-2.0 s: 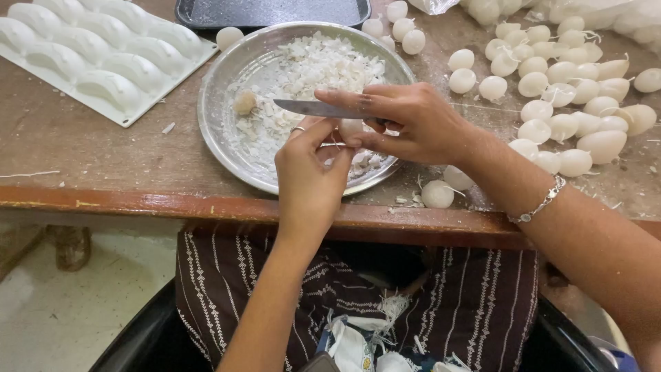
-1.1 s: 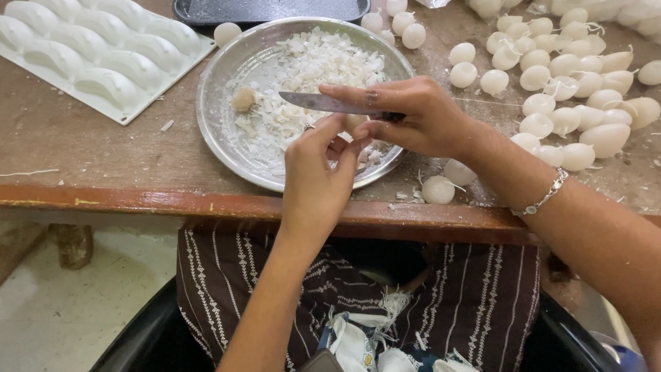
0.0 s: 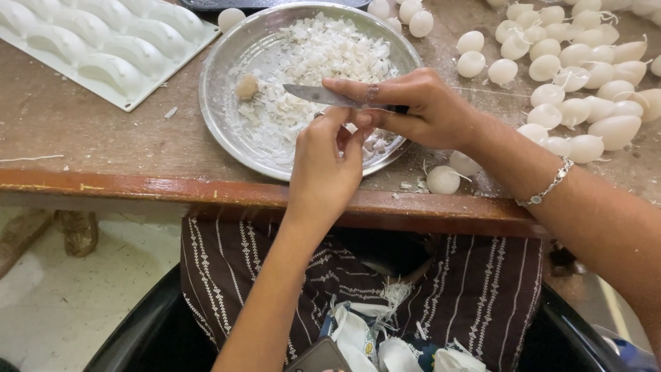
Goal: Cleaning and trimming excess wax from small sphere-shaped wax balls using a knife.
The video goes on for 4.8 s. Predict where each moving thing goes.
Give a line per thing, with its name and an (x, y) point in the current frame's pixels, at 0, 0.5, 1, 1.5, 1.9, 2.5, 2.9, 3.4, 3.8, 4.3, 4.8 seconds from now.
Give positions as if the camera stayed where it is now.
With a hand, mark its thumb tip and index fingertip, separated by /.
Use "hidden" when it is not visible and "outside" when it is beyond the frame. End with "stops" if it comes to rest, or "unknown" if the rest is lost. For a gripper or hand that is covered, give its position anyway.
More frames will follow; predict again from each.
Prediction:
small steel knife: (365, 103) (368, 100) (368, 99) (369, 108) (370, 111) (376, 96) (377, 109) (379, 94) (380, 92) (371, 98) (352, 105)
left hand: (360, 133)/(364, 117) (365, 128)/(367, 116) (369, 133)/(368, 124) (366, 135)/(369, 127) (369, 131)/(364, 128) (364, 135)/(353, 101) (363, 130)/(368, 125) (366, 132)/(366, 100) (360, 113)/(344, 100) (359, 109)/(358, 100) (365, 114)/(365, 104)
right hand: (361, 122)/(334, 84) (360, 121)/(335, 85) (366, 125)/(338, 82) (366, 123)/(339, 95) (365, 119)/(340, 99) (371, 138)/(343, 77) (367, 124)/(342, 96) (366, 134)/(341, 72) (366, 131)/(343, 69) (355, 127)/(336, 80) (342, 136)/(321, 86)

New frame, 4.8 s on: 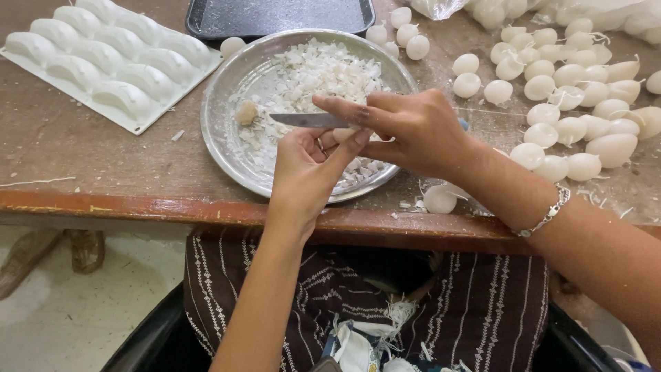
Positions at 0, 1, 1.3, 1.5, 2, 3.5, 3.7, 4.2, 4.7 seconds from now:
small steel knife: (353, 122) (358, 128) (359, 122) (357, 119) (358, 113) (357, 116) (359, 126) (356, 107) (352, 105)
left hand: (365, 131)/(366, 121) (366, 131)/(365, 142) (367, 130)/(362, 124) (369, 134)/(365, 123) (367, 131)/(356, 120) (359, 126)/(357, 119) (362, 127)/(362, 132) (358, 130)/(349, 112) (356, 124)/(348, 105)
right hand: (344, 152)/(322, 105) (354, 143)/(328, 113) (348, 142)/(325, 102) (349, 145)/(322, 94) (345, 144)/(328, 89) (347, 139)/(327, 98) (349, 142)/(326, 109) (341, 143)/(329, 84) (342, 150)/(320, 91)

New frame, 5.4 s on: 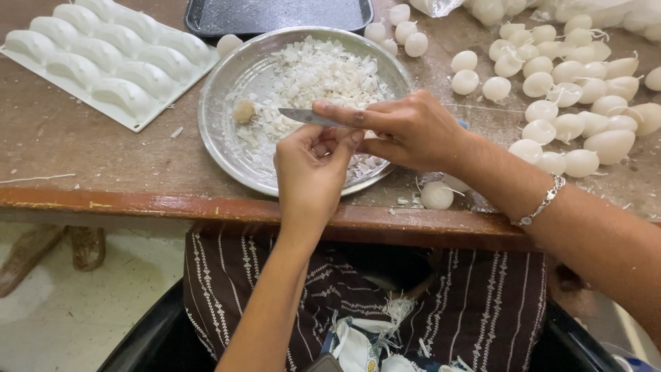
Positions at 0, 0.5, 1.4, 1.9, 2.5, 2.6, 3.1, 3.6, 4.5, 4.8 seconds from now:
small steel knife: (357, 123) (356, 125) (355, 110) (359, 119) (361, 111) (357, 105) (360, 109) (361, 120) (358, 99) (358, 110)
left hand: (358, 133)/(356, 134) (361, 131)/(357, 122) (357, 130)/(348, 112) (361, 127)/(360, 140) (361, 128)/(353, 112) (360, 128)/(346, 103) (360, 126)/(343, 106) (366, 130)/(367, 137) (361, 137)/(344, 111) (376, 142)/(347, 116)
right hand: (351, 148)/(322, 112) (351, 139)/(321, 114) (344, 143)/(321, 86) (349, 146)/(323, 103) (346, 143)/(324, 88) (343, 146)/(323, 77) (350, 142)/(333, 88) (354, 154)/(330, 104) (355, 148)/(327, 67) (351, 149)/(325, 82)

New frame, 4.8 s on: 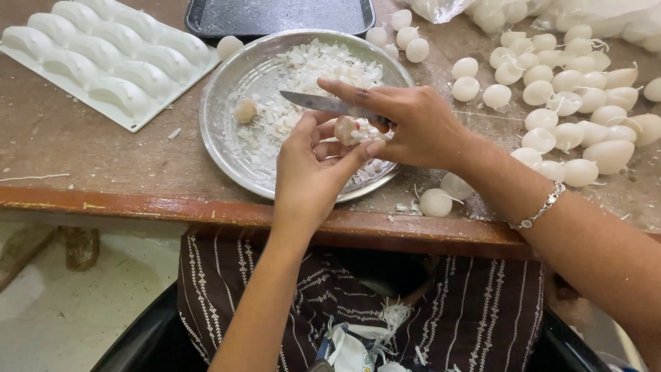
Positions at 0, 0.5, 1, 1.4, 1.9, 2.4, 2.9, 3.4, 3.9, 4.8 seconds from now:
small steel knife: (357, 111) (369, 95) (355, 116) (359, 124) (360, 127) (363, 128) (361, 125) (366, 106) (365, 117) (359, 121)
left hand: (375, 143)/(347, 117) (329, 122)/(338, 103) (360, 135)/(358, 121) (363, 136)/(362, 140) (363, 134)/(364, 136) (364, 130)/(356, 123) (360, 127)/(341, 115) (357, 125)/(339, 106) (363, 128)/(361, 128) (362, 130)/(361, 143)
right hand: (350, 150)/(325, 82) (353, 133)/(343, 60) (344, 154)/(321, 98) (351, 150)/(330, 108) (353, 145)/(330, 111) (355, 140)/(335, 115) (353, 139)/(328, 110) (357, 137)/(333, 73) (352, 149)/(328, 95) (348, 150)/(324, 107)

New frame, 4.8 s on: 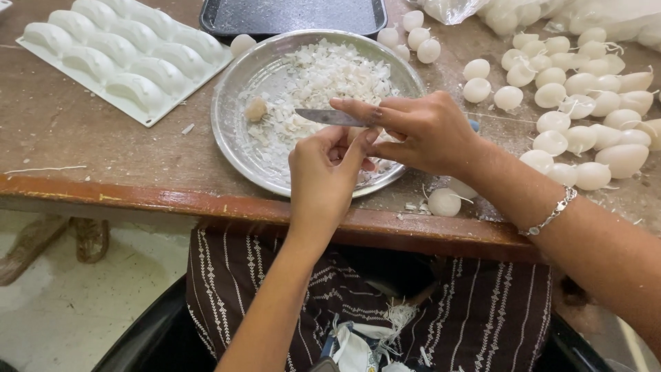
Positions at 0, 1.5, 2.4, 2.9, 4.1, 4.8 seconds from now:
left hand: (375, 130)/(373, 143) (374, 130)/(374, 137) (379, 128)/(370, 128) (375, 135)/(357, 141) (380, 132)/(362, 127) (375, 131)/(362, 127)
right hand: (359, 150)/(338, 107) (364, 136)/(338, 112) (361, 142)/(337, 94) (352, 157)/(327, 111) (357, 149)/(329, 99) (354, 148)/(332, 101)

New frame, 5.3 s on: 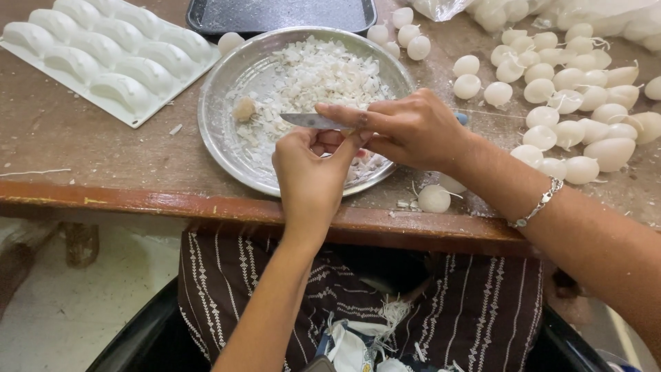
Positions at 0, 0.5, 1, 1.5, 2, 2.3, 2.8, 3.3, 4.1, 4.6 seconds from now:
small steel knife: (359, 124) (364, 109) (361, 103) (356, 112) (357, 128) (360, 117) (362, 132) (365, 112) (364, 112) (367, 118)
small white wax ball: (353, 135) (348, 118) (345, 117) (352, 128) (351, 136) (354, 131) (355, 139) (356, 130) (355, 125) (359, 131)
left hand: (366, 131)/(356, 131) (365, 126)/(351, 121) (357, 129)/(337, 101) (375, 136)/(358, 126) (375, 130)/(362, 139) (376, 132)/(352, 154) (375, 133)/(364, 150) (376, 137)/(356, 121) (366, 127)/(353, 116) (372, 129)/(367, 137)
right hand: (352, 147)/(326, 114) (352, 133)/(334, 85) (346, 136)/(331, 76) (348, 155)/(322, 96) (351, 149)/(324, 110) (356, 144)/(325, 94) (355, 143)/(328, 119) (349, 156)/(329, 83) (351, 140)/(331, 88) (356, 140)/(335, 100)

